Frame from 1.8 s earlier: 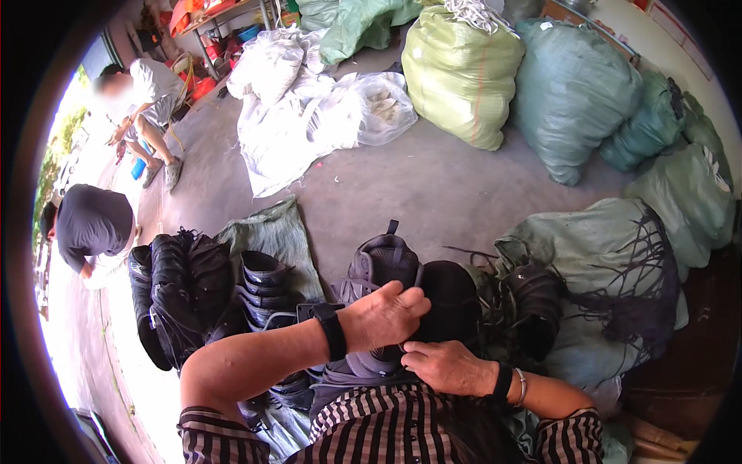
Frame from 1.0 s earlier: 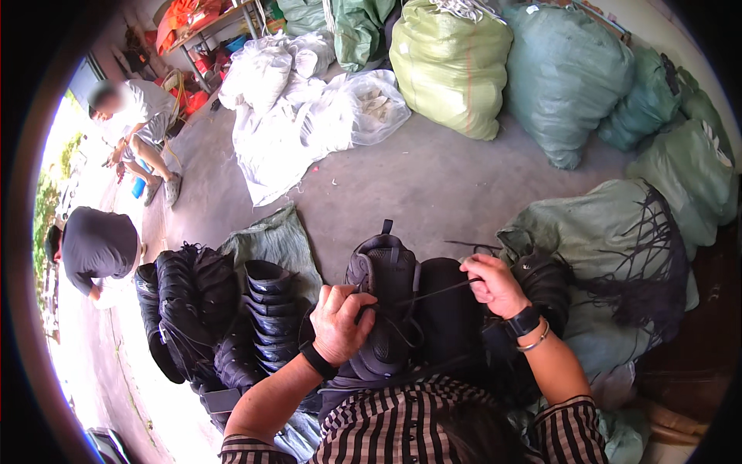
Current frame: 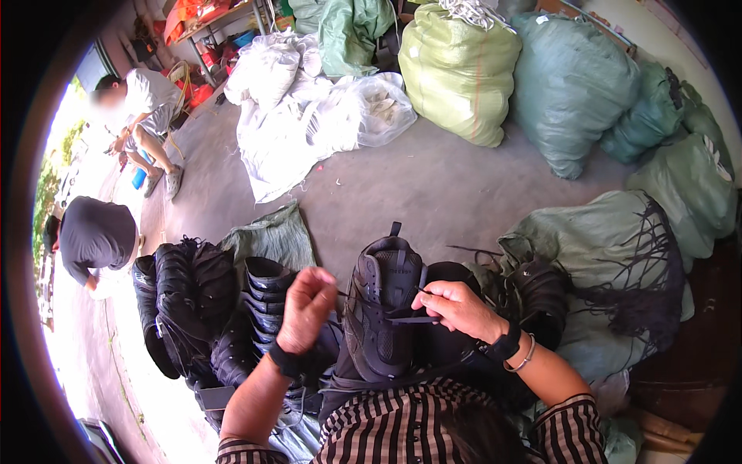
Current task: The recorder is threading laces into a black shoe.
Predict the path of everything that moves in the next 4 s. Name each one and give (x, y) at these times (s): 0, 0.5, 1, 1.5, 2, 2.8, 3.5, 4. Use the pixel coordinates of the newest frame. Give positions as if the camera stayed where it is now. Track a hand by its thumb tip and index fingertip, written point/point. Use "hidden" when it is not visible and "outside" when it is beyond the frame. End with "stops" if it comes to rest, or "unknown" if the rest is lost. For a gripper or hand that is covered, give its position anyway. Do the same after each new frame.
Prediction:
black shoe: (384, 307) (385, 306) (379, 307) (382, 307) (385, 307) (381, 303) (377, 258) (360, 284)
black shoelace: (397, 319) (382, 308) (393, 315) (392, 319) (387, 318) (380, 310) hidden hidden
left hand: (331, 285)/(328, 281) (260, 262)/(260, 260) (295, 297)/(291, 277) (346, 310)/(353, 314) (359, 310)/(360, 319) (357, 308)/(345, 308) (350, 302)/(346, 292) (325, 273)/(329, 254)
right hand: (423, 295)/(419, 308) (444, 314)/(443, 315) (485, 286)/(479, 280) (421, 313)/(427, 311) (418, 316)/(427, 313) (409, 307)/(410, 305) (381, 296)/(381, 289) (367, 258)/(364, 264)

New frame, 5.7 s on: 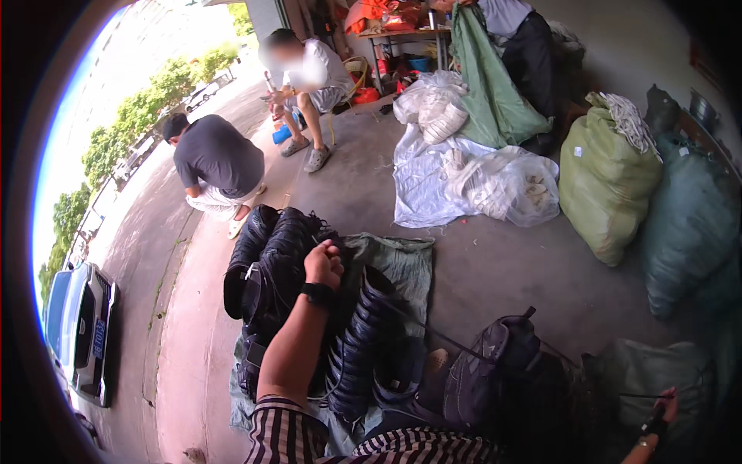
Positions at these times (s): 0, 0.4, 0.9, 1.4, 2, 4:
black shoelace: (464, 347) (484, 360) (486, 391) (499, 374) (481, 369) (484, 371)
left hand: (324, 242)/(327, 239) (457, 341)/(465, 337) (482, 365)/(483, 363) (489, 356)/(488, 351) (445, 359)/(438, 350) (466, 358)/(462, 366)
right hand: (670, 391)/(670, 386) (579, 363)/(571, 367) (488, 422)/(490, 419) (514, 374)/(516, 373) (558, 370)/(551, 369) (512, 373)/(516, 373)

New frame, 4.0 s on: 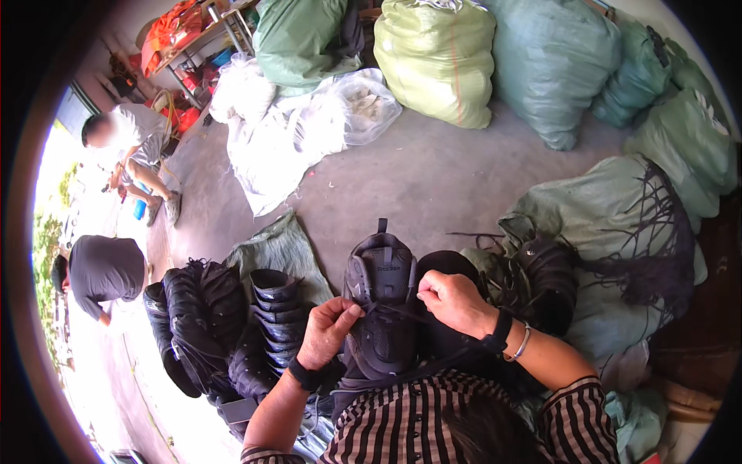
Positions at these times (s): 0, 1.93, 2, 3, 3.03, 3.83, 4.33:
black shoe: (381, 306) (383, 316) (383, 317) (378, 315) (381, 315) (384, 316) (384, 329)
black shoelace: (387, 309) (392, 301) (392, 301) (410, 288) (413, 289) (418, 298) (419, 285)
left hand: (357, 307)/(361, 316) (383, 295)/(375, 289) (384, 292)/(376, 287) (379, 283)/(379, 278) (378, 282)/(378, 278) (374, 292)/(371, 285) (385, 290)/(394, 267)
right hand: (420, 294)/(426, 291) (419, 293)/(418, 290) (416, 293)/(419, 288) (430, 235)/(428, 244) (430, 243)/(427, 250) (429, 272)/(420, 277) (427, 264)/(419, 269)

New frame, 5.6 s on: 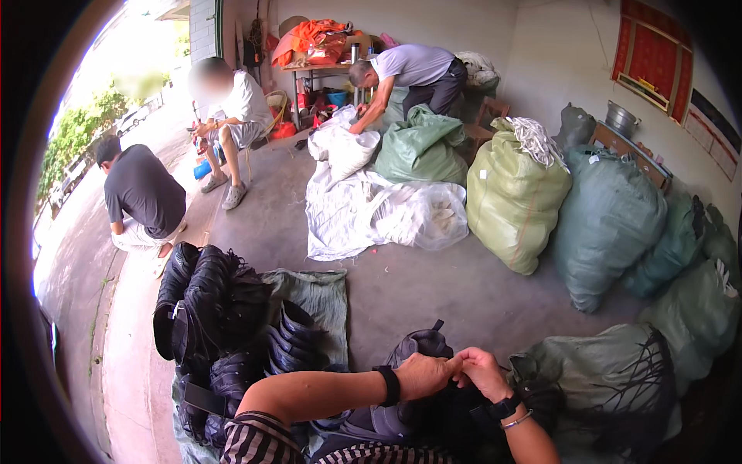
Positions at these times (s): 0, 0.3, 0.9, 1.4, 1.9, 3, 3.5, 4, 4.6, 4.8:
black shoe: (412, 360) (411, 361) (405, 391) (403, 394) (406, 390) (408, 392) (410, 372) (404, 384) (411, 386) (411, 385)
black shoelace: (450, 365) (457, 373) (434, 381) (426, 380) (425, 380) (433, 382) (437, 383) (406, 369) (436, 384) (434, 387)
left hand: (443, 382)/(449, 373) (454, 389)/(453, 382) (420, 364)/(424, 356) (410, 373)/(407, 366) (409, 374)/(412, 365) (417, 378)/(418, 365) (442, 402)/(440, 411) (265, 291)/(257, 296) (399, 384)/(407, 377) (394, 378)/(401, 374)
right hand: (458, 360)/(455, 359) (450, 367)/(448, 366) (441, 377)/(444, 376) (432, 374)/(435, 374) (430, 374)/(434, 372) (438, 377)/(447, 379) (483, 346)/(480, 371) (604, 388)/(594, 401) (435, 408)/(438, 402) (433, 412)/(434, 407)

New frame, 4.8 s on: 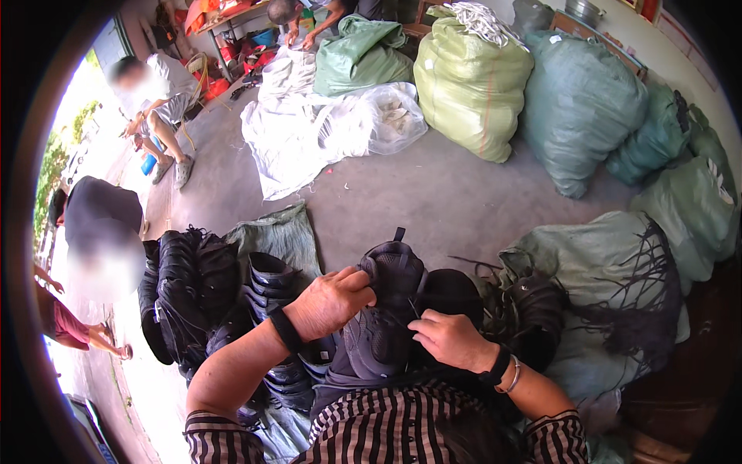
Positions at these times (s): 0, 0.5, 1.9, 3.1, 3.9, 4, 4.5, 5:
black shoelace: (412, 309) (403, 309) (392, 317) (383, 292) (389, 307) (388, 307) (388, 302) (395, 303)
left hand: (364, 308)/(370, 302) (374, 300)/(374, 293) (352, 301)/(353, 299) (277, 279)/(268, 255) (362, 309)/(361, 316) (357, 301)/(357, 306) (358, 296)/(359, 308) (371, 295)/(362, 293)
right hand: (418, 337)/(418, 331) (427, 300)/(432, 294) (416, 328)/(413, 319) (484, 285)/(481, 273) (423, 301)/(426, 300) stops

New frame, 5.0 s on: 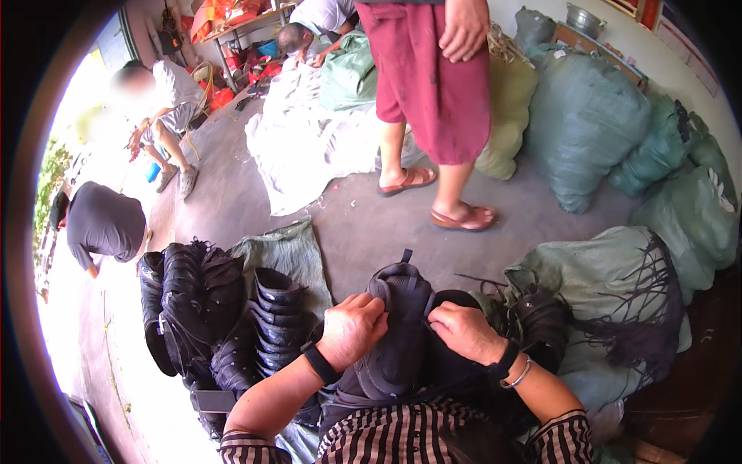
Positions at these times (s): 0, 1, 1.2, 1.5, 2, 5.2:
black shoe: (394, 331) (391, 340) (392, 340) (390, 348) (392, 347) (393, 338)
black shoelace: (406, 325) (404, 323) (422, 315) (440, 313) (442, 316) hidden
left hand: (382, 317)/(373, 315) (373, 322)/(388, 316) (395, 319)/(409, 306) (415, 325)/(420, 316) (429, 322)/(430, 313) (424, 316)/(417, 312)
right hand: (432, 324)/(434, 319) (424, 318)/(424, 316) (443, 269)/(442, 271) (447, 279)/(447, 284) (449, 317)/(450, 315) unknown

